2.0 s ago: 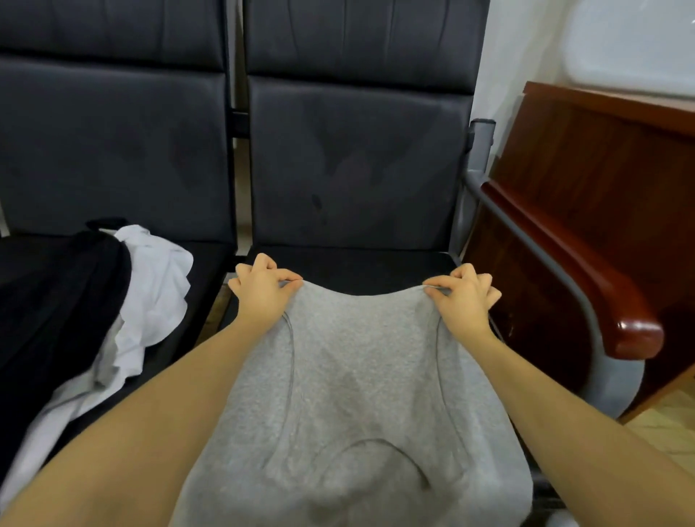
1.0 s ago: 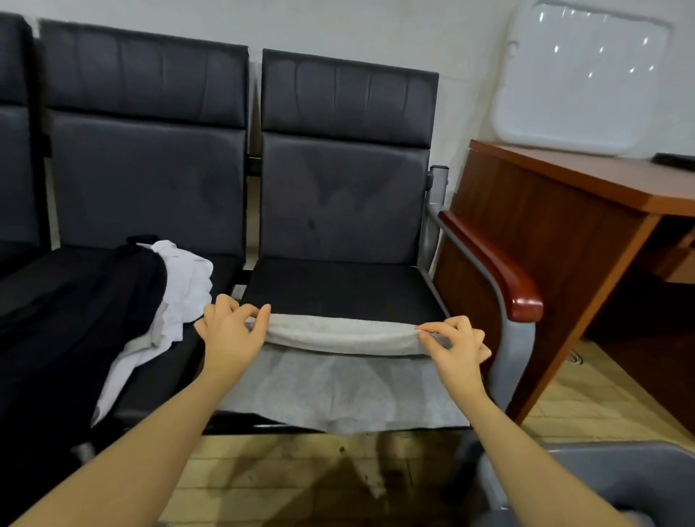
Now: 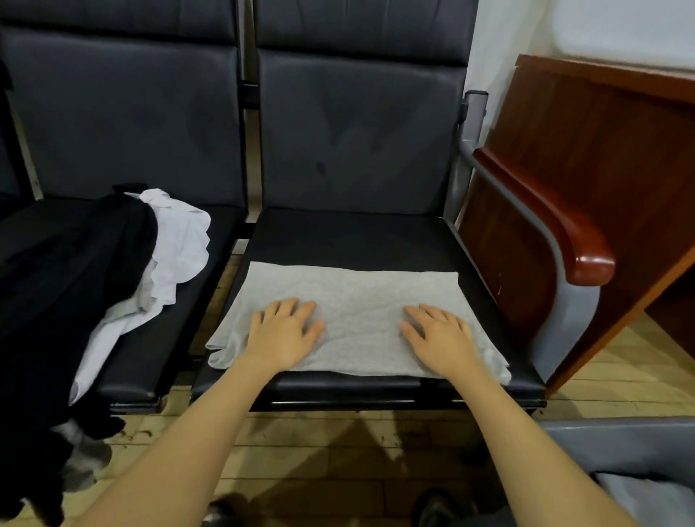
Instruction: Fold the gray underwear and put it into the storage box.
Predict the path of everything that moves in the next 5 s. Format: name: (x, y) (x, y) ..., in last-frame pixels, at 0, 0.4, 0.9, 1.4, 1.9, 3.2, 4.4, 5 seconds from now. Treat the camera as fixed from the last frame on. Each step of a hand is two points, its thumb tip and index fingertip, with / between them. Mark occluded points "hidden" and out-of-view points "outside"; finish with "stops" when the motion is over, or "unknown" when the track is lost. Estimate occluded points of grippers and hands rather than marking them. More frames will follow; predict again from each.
gray sleeveless undershirt: (356, 321) (345, 323) (338, 330) (385, 337) (400, 337) (380, 323) (382, 326) (381, 356)
left hand: (319, 319)/(312, 295) (259, 300)/(255, 270) (270, 271)/(276, 243) (394, 284)/(405, 258) (386, 284)/(389, 271) (357, 326)/(362, 302) (361, 352)/(355, 318) (328, 310)/(326, 293)
right hand: (406, 321)/(407, 301) (358, 307)/(356, 288) (308, 318)/(315, 294) (414, 324)/(411, 310) (432, 297)/(435, 294) (368, 313)/(372, 294) (401, 352)/(409, 319) (429, 328)/(431, 301)

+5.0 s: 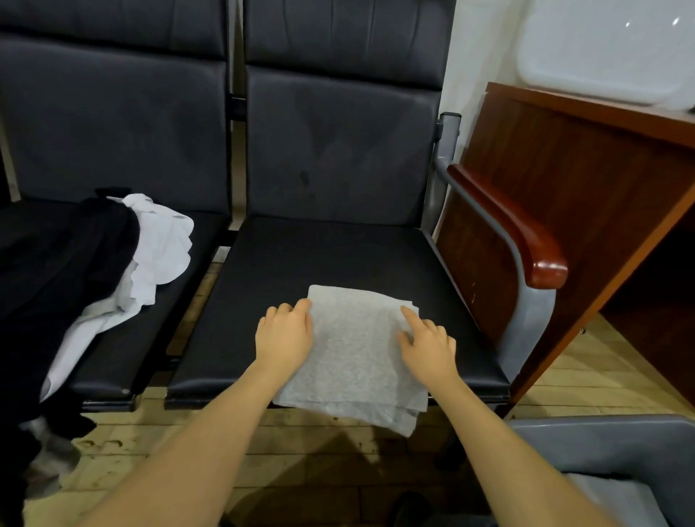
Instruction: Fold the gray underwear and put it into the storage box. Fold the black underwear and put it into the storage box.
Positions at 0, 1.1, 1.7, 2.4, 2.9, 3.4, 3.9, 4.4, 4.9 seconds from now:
gray sleeveless undershirt: (356, 353) (668, 392) (636, 505) outside outside outside hidden hidden hidden
left hand: (307, 310)/(306, 295) (567, 297)/(571, 264) (600, 455)/(596, 435) outside/(534, 501) (556, 507)/(547, 478) (588, 417)/(590, 383) (326, 296)/(332, 263) (45, 297)/(42, 274) (14, 312)/(6, 291)
right hand: (403, 328)/(405, 303) (669, 314)/(653, 282) (685, 479)/(662, 453) (555, 517)/(549, 486) (577, 506)/(573, 486) (621, 433)/(610, 414) (384, 290)/(382, 274) (101, 263)/(109, 259) (81, 279)/(68, 268)

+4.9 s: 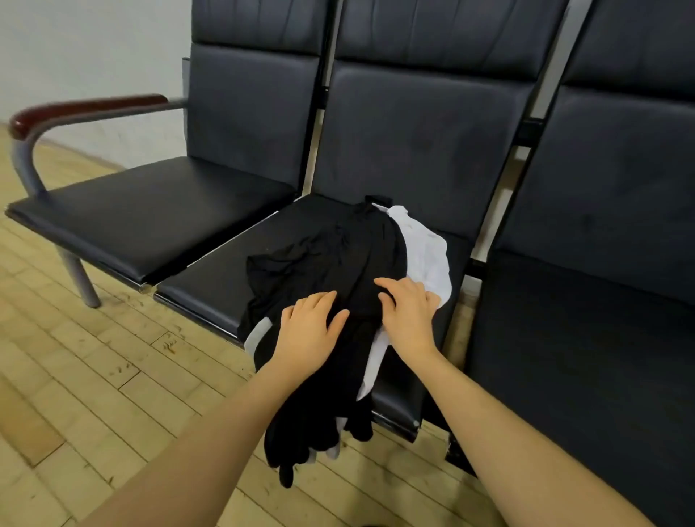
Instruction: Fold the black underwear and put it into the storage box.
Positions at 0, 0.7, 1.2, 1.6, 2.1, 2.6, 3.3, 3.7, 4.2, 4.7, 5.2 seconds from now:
black undershirt: (326, 299) (344, 306) (352, 316) (362, 327) (503, 317) (543, 426) outside outside (607, 439) (624, 443) (683, 477)
left hand: (344, 307)/(334, 284) (365, 337)/(361, 324) (355, 304)/(360, 300) (392, 256)/(398, 252) (603, 210)/(588, 208) outside outside outside outside/(673, 421) (691, 401)/(685, 385) outside
right hand: (386, 290)/(377, 276) (397, 326)/(400, 309) (400, 332)/(404, 334) (419, 263)/(410, 266) (673, 207)/(653, 205) outside outside outside outside outside outside

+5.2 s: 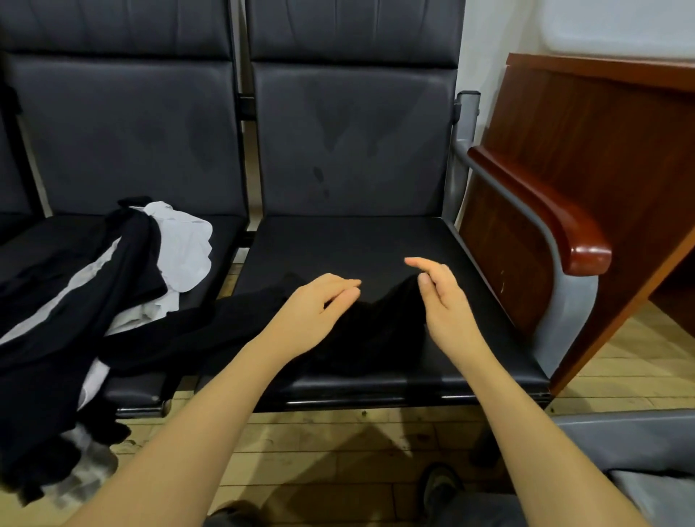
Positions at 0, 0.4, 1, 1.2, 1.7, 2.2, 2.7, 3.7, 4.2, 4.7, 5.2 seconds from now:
black undershirt: (337, 337) (296, 335) (310, 332) (323, 334) (327, 331) (336, 335) (319, 331) (297, 327) (315, 335) (350, 291) (455, 310)
left hand: (355, 290)/(362, 278) (286, 326)/(288, 306) (320, 319)/(313, 298) (336, 318)/(338, 302) (334, 280)/(332, 288) (352, 289)/(343, 292) (311, 352)/(323, 320) (308, 358)/(303, 348) (260, 238)/(267, 234) outside outside
right hand: (419, 274)/(401, 258) (307, 337)/(314, 311) (380, 290)/(374, 295) (389, 289)/(384, 294) (349, 295)/(355, 288) (388, 280)/(385, 291) (358, 325)/(356, 314) (385, 306)/(369, 294) (447, 241)/(430, 232) outside outside

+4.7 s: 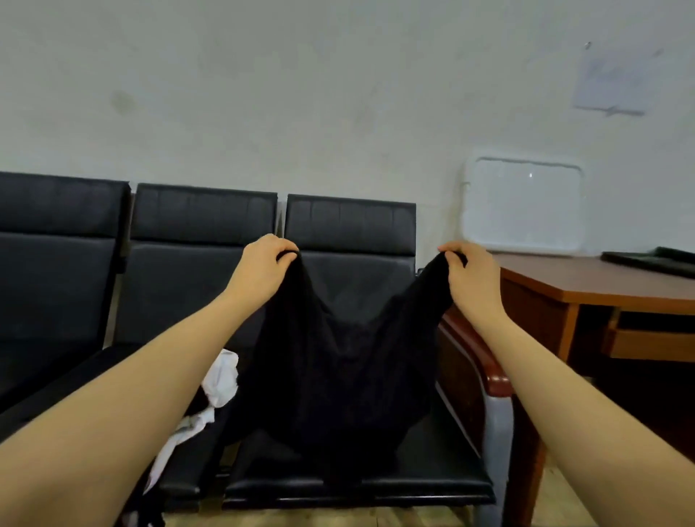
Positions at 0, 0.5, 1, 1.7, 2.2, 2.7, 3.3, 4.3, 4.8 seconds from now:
black undershirt: (350, 386) (396, 394) (371, 423) (360, 429) (369, 455) (353, 455) (354, 393) (352, 422) (353, 425)
left hand: (291, 251)/(295, 247) (294, 235)/(305, 227) (289, 280)/(299, 282) (269, 331)/(282, 314) (295, 357)/(293, 349) (302, 368)/(302, 364) (313, 309)/(312, 308) (298, 405)/(284, 428) (330, 437)/(321, 416)
right hand: (453, 250)/(439, 249) (504, 230)/(485, 231) (458, 319)/(462, 319) (474, 333)/(471, 340) (449, 355)/(450, 351) (408, 368)/(407, 366) (398, 312)/(396, 310) (402, 423)/(405, 424) (381, 437)/(387, 420)

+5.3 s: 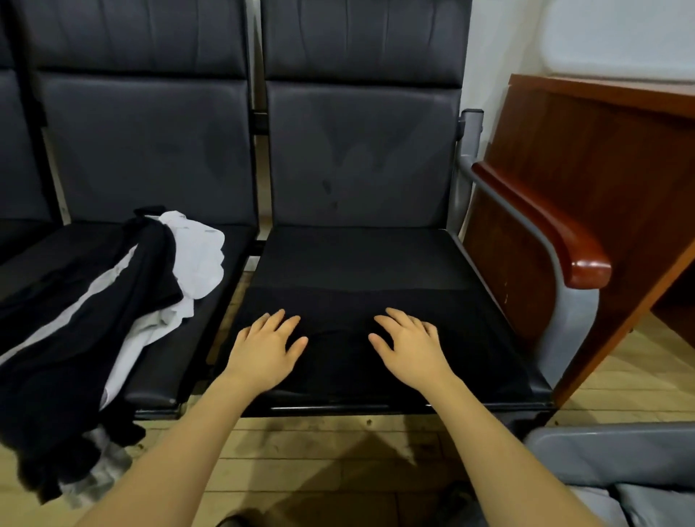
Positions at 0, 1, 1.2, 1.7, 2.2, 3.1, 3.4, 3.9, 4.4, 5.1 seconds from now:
black undershirt: (364, 342) (350, 342) (345, 351) (365, 351) (401, 355) (395, 349) (393, 353) (383, 344) (379, 344) (385, 341)
left hand: (304, 335)/(297, 309) (243, 316)/(245, 293) (248, 294)/(248, 268) (344, 286)/(349, 257) (431, 297)/(444, 269) (373, 297)/(376, 283) (378, 310)/(385, 297) (365, 303)/(369, 294) (366, 357)/(362, 322) (377, 360)/(372, 325)
right hand: (372, 331)/(375, 310) (343, 328)/(342, 306) (313, 334)/(317, 309) (405, 329)/(401, 311) (447, 320)/(435, 316) (442, 292)/(448, 273) (415, 289)/(415, 269) (397, 301)/(390, 300) (387, 326)/(381, 331) (402, 351)/(408, 325)

